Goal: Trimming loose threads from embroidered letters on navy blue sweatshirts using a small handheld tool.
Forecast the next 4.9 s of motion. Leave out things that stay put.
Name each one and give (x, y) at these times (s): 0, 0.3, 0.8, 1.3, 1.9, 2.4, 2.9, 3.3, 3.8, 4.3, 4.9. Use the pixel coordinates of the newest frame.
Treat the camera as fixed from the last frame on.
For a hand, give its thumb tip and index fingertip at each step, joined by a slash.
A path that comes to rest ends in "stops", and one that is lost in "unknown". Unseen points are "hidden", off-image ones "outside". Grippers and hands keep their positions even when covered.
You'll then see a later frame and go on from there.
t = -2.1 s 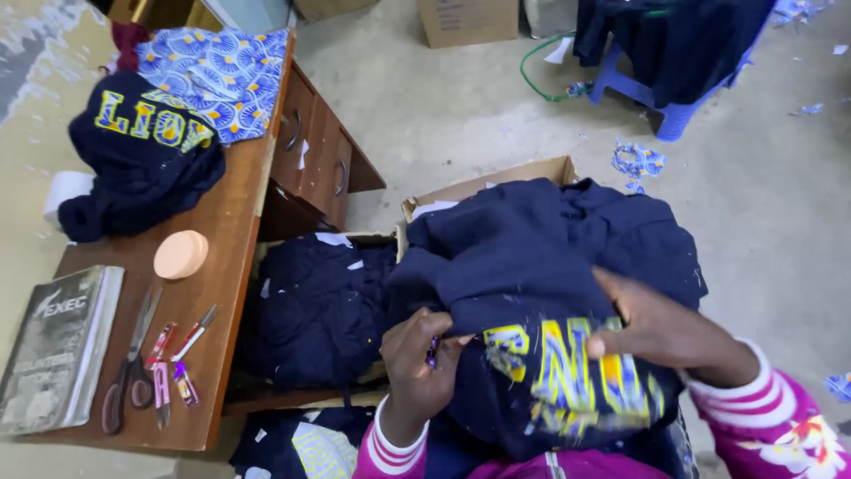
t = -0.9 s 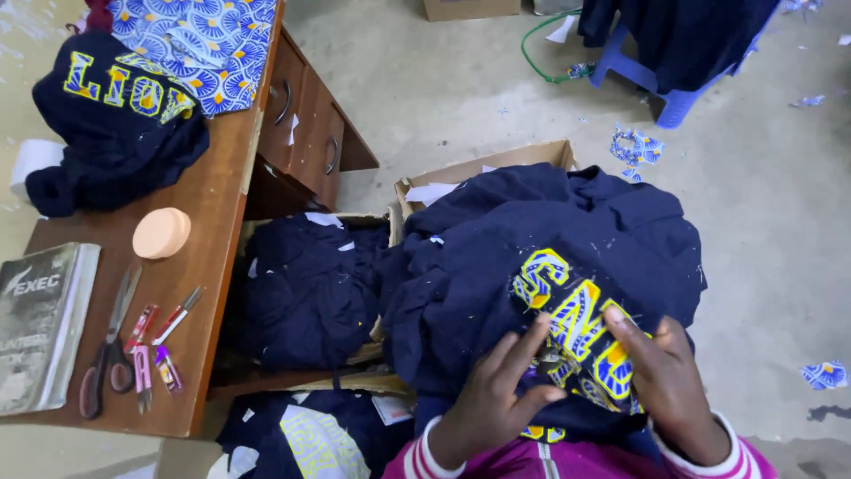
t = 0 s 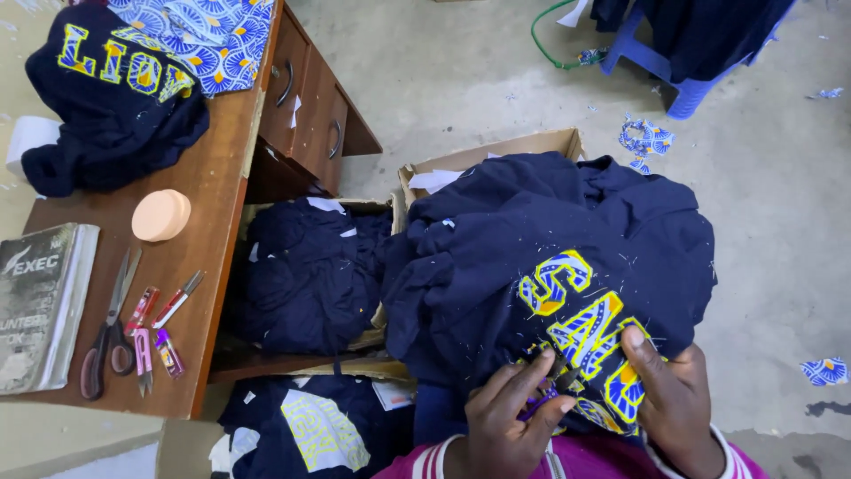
purple thread snips: (543, 390) (542, 389) (545, 388) (544, 389) (541, 392) (539, 390) (541, 392) (539, 389) (539, 386) (522, 382) (545, 380)
left hand: (571, 398)/(547, 356) (565, 399)/(552, 365) (563, 396)/(547, 365) (563, 399)/(542, 362) (563, 394)/(545, 364) (559, 391)/(545, 368) (559, 394)/(542, 370) (559, 387)/(543, 373) (557, 387)/(541, 373) (544, 383)/(526, 352) (555, 392)/(534, 368)
right hand: (625, 329)/(602, 316) (629, 340)/(618, 301) (630, 344)/(621, 303) (623, 349)/(619, 307) (624, 355)/(618, 318) (618, 369)/(622, 324) (613, 372)/(620, 334) (610, 375)/(613, 339) (607, 376)/(604, 349) (604, 388)/(645, 323) (643, 346)/(638, 293)

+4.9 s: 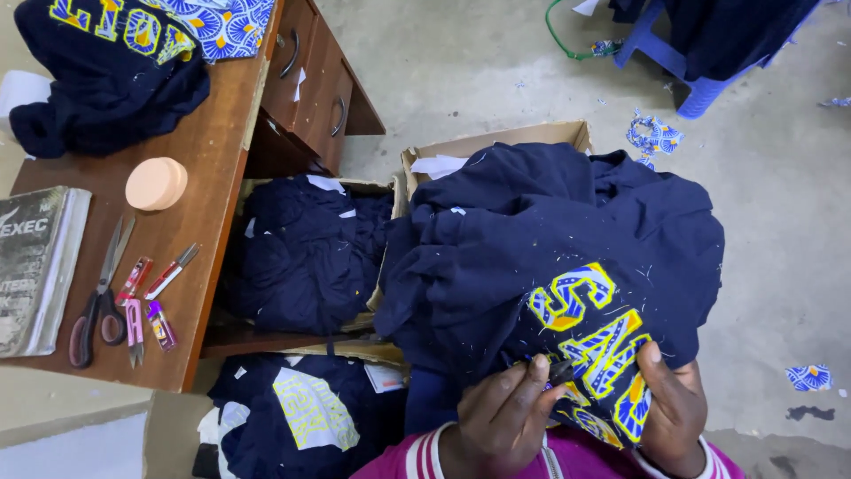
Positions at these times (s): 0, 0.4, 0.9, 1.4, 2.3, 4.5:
navy sweatshirt with yellow embroidered letters: (561, 286) (559, 286) (560, 290) (557, 292) (554, 296) (652, 254)
purple thread snips: (552, 377) (557, 380) (553, 389) (553, 389) (510, 386) (475, 405)
left hand: (560, 389)/(541, 364) (560, 393)/(545, 370) (568, 396)/(544, 371) (565, 394)/(543, 368) (530, 387)/(513, 349) (501, 413)/(482, 360)
right hand: (652, 347)/(649, 292) (651, 348)/(642, 300) (648, 361)/(639, 307) (651, 365)/(647, 314) (598, 346)/(604, 302) (683, 313)/(707, 258)

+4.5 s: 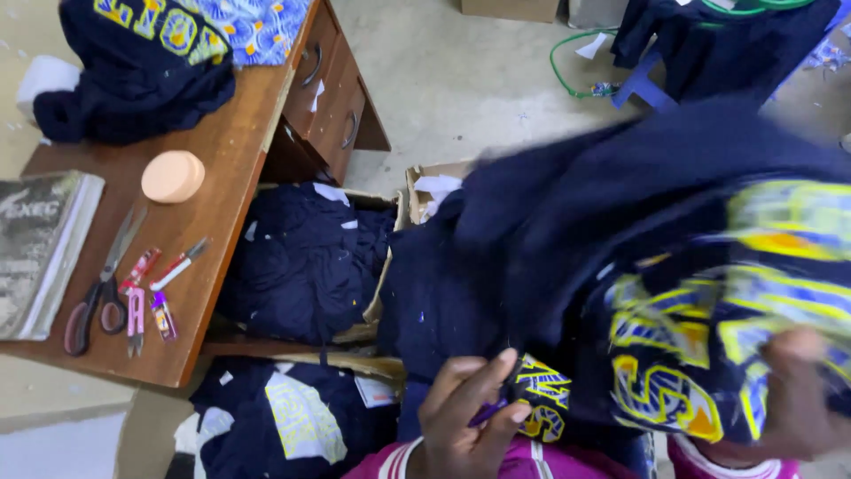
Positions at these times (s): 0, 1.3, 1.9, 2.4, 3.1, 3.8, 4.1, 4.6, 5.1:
navy sweatshirt with yellow embroidered letters: (665, 266) hidden (586, 283) (586, 287) (586, 292) (603, 294) (626, 294) (617, 296) (615, 296)
purple thread snips: (497, 398) (552, 384) (532, 366) (536, 361) (539, 366) (540, 367) (563, 370) (547, 360) (552, 358)
left hand: (523, 406)/(505, 356) (564, 387)/(548, 356) (535, 369)/(515, 348) (542, 374)/(523, 350) (542, 379)/(526, 356) (545, 385)/(540, 361) (556, 369)/(567, 358) stops

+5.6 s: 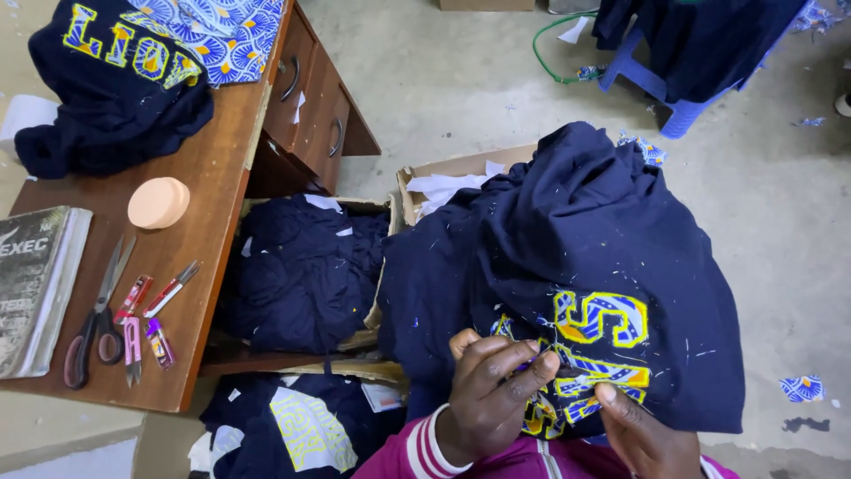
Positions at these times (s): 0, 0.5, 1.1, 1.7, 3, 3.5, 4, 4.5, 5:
navy sweatshirt with yellow embroidered letters: (598, 286) (599, 292) (599, 290) (604, 287) (608, 315) (623, 331) (629, 318) (615, 315) (612, 315)
purple thread snips: (535, 359) (530, 360) (533, 361) (503, 365) (507, 372) (558, 392) (581, 368) (574, 361) (570, 362)
left hand: (529, 373)/(553, 359) (539, 363)/(552, 356) (533, 373)/(556, 355) (543, 370)/(540, 348) (527, 398)/(536, 369) (565, 400)/(605, 403) (583, 387)/(617, 381) (596, 396)/(617, 382) (589, 384)/(608, 382)
right hand: (607, 380)/(620, 328) (639, 384)/(648, 332) (637, 386)/(657, 337) (653, 380)/(659, 334) (549, 341)/(581, 332) (623, 370)/(621, 376) (622, 360)/(641, 380) (609, 363)/(630, 382) (607, 360)/(610, 377)

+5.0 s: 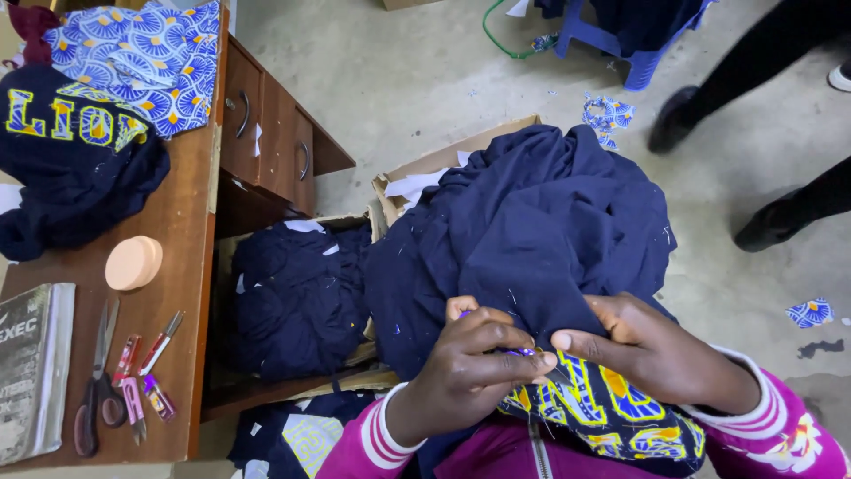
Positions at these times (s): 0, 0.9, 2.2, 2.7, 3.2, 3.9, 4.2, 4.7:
purple thread snips: (516, 350) (515, 351) (533, 363) (529, 363) (528, 370) (513, 366) stops
left hand: (538, 367)/(552, 363) (541, 365)/(526, 314) (557, 384)/(562, 369) (558, 392)/(561, 369) (562, 393)/(561, 373) (547, 390)/(547, 372) (547, 386)/(545, 369) (530, 390)/(525, 356)
right hand: (554, 340)/(563, 355) (583, 299)/(594, 310) (565, 337)/(596, 365) (564, 336)/(587, 367) (565, 336)/(586, 367) (571, 344)/(603, 385) (579, 343)/(607, 388) (583, 345)/(615, 377)

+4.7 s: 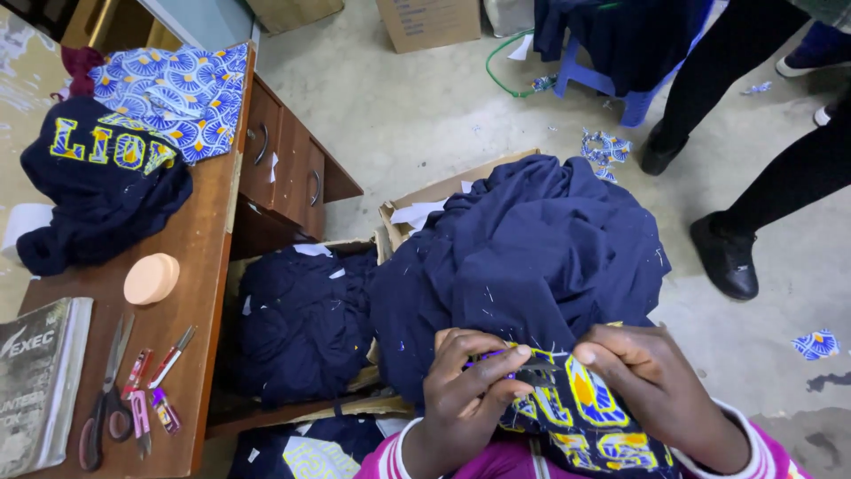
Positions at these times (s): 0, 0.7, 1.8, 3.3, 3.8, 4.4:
navy sweatshirt with yellow embroidered letters: (545, 313) (539, 257) (515, 280) (537, 278) (529, 276) (515, 281)
purple thread snips: (516, 365) (443, 346) (373, 333) (450, 334) (448, 355) (469, 386)
left hand: (527, 385)/(523, 354) (478, 347)/(466, 319) (363, 315)/(390, 288) (448, 333)/(456, 298) (455, 323)/(451, 292) (488, 357)/(480, 345)
right hand: (577, 349)/(608, 380) (554, 320)/(560, 340) (609, 308)/(588, 285) (536, 370)/(531, 317) (523, 346)/(537, 313) (516, 376)/(526, 341)

